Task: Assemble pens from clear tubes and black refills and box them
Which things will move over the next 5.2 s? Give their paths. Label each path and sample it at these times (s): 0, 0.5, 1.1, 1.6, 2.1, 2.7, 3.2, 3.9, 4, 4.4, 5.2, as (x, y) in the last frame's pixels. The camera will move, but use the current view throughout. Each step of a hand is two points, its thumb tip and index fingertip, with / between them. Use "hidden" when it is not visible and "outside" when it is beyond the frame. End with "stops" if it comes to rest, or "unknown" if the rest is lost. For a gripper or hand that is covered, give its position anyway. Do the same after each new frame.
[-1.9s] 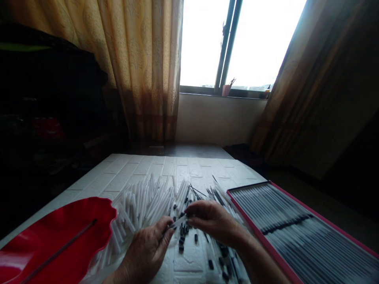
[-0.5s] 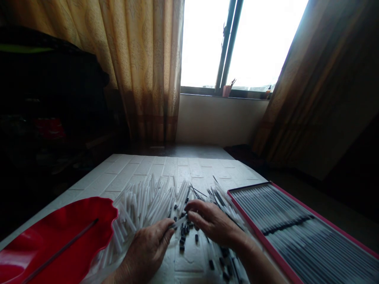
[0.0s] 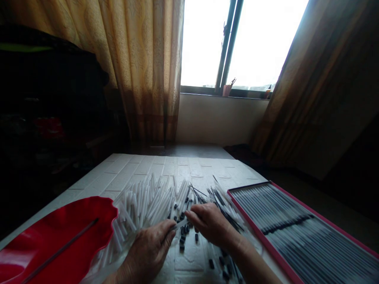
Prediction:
clear pen with black refill: (179, 224) (178, 223) (179, 224) (178, 224) (178, 223) (166, 208) (154, 205) (170, 217) (171, 221) (173, 221) (177, 226)
clear pen cap: hidden hidden hidden hidden hidden hidden hidden (188, 201) (190, 203) (183, 212) (186, 221)
left hand: (173, 231)/(178, 228) (170, 228)/(176, 227) (172, 230)/(177, 228) (172, 230)/(177, 227) (172, 230)/(177, 225) (158, 207)/(158, 204) (158, 204)/(160, 210) (171, 222)/(176, 222) (175, 225)/(179, 225) (175, 226)/(180, 228) (174, 231)/(179, 238)
right hand: (186, 211)/(198, 227) (191, 217)/(188, 219) (187, 209)/(192, 226) (188, 214)/(191, 225) (189, 218)/(190, 225) (184, 216)/(184, 219) (180, 234)/(179, 240) (188, 200)/(188, 201) (189, 197)/(191, 203) (184, 205)/(186, 208) (184, 202)/(181, 216)

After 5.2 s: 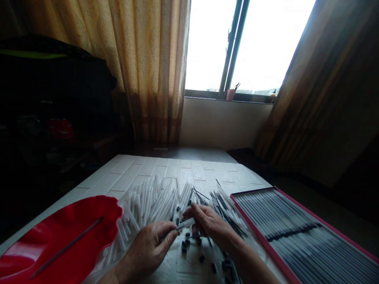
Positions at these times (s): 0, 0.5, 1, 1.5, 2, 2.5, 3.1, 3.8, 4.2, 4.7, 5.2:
clear pen with black refill: (179, 227) (185, 244) (185, 241) (180, 223) (179, 225) (177, 227) (179, 223) (183, 210) (194, 221) (336, 259) (328, 261)
clear pen cap: (189, 222) (189, 221) (188, 219) (188, 217) hidden hidden hidden (200, 198) (212, 203) hidden hidden
left hand: (177, 232)/(181, 239) (183, 247)/(183, 262) (181, 247)/(181, 261) (175, 228)/(176, 243) (174, 231)/(174, 243) (172, 231)/(172, 245) (174, 228)/(176, 239) (171, 220)/(173, 221) (181, 237)/(184, 233) (178, 234)/(183, 225) (174, 230)/(181, 221)
right hand: (188, 204)/(184, 218) (188, 197)/(175, 217) (192, 196)/(177, 220) (191, 196)/(187, 216) (186, 208)/(193, 230) (184, 210)/(191, 231) (183, 206)/(190, 231) (206, 185)/(198, 194) (206, 204)/(201, 206) (314, 242)/(314, 244) (307, 242)/(301, 242)

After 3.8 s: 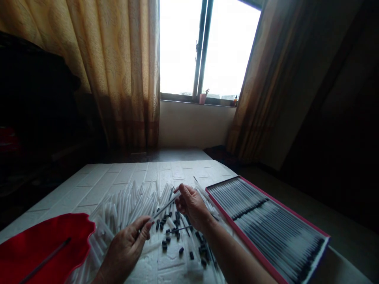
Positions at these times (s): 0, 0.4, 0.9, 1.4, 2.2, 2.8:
clear pen with black refill: (161, 211) (172, 219) (275, 222) (272, 225) (267, 226) hidden
clear pen cap: (176, 196) (186, 199) hidden hidden hidden hidden
left hand: (149, 223)/(152, 224) (160, 237)/(163, 233) (157, 235)/(163, 226) (154, 233)/(161, 222) (152, 229)/(157, 221) (153, 230)/(158, 222)
right hand: (180, 183)/(175, 193) (180, 200)/(177, 203) (263, 214)/(263, 215) (259, 215)/(256, 216) (259, 215)/(254, 214) (256, 213)/(251, 213)

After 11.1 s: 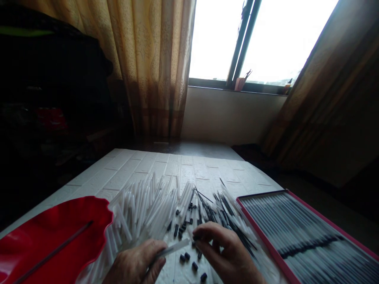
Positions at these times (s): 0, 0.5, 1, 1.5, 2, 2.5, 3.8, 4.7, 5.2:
clear pen with black refill: hidden (171, 253) (172, 254) (175, 260) (171, 253) (171, 253) (171, 253) (172, 253) (176, 240)
small black end plug: (196, 237) (192, 245) (192, 248) (192, 247) (192, 246) (192, 247) (191, 247) (193, 248) (207, 238)
right hand: (198, 240)/(193, 239) (196, 247)/(189, 247) (194, 250)/(188, 247) (193, 248)/(200, 268) (196, 248)/(194, 252) (196, 248)/(195, 253) (196, 251)/(192, 250) (195, 252)/(197, 261) (205, 239)/(205, 248)

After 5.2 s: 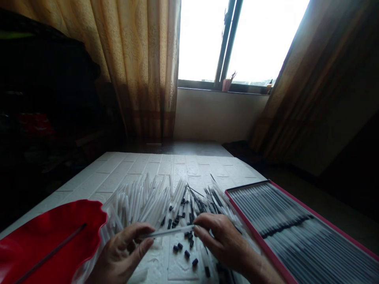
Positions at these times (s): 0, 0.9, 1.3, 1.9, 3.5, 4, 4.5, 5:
clear pen with black refill: (168, 232) (163, 245) (161, 250) (163, 251) hidden (166, 247) (165, 250) (165, 252)
clear pen cap: hidden hidden hidden hidden (194, 238) (186, 243) (186, 242) (183, 246)
right hand: (195, 227)/(195, 236) (199, 260)/(195, 268) (193, 253)/(188, 253) (194, 241)/(190, 242) (197, 249)/(195, 246) (190, 248)/(182, 245) (190, 247)/(182, 245) (187, 248)/(179, 248)

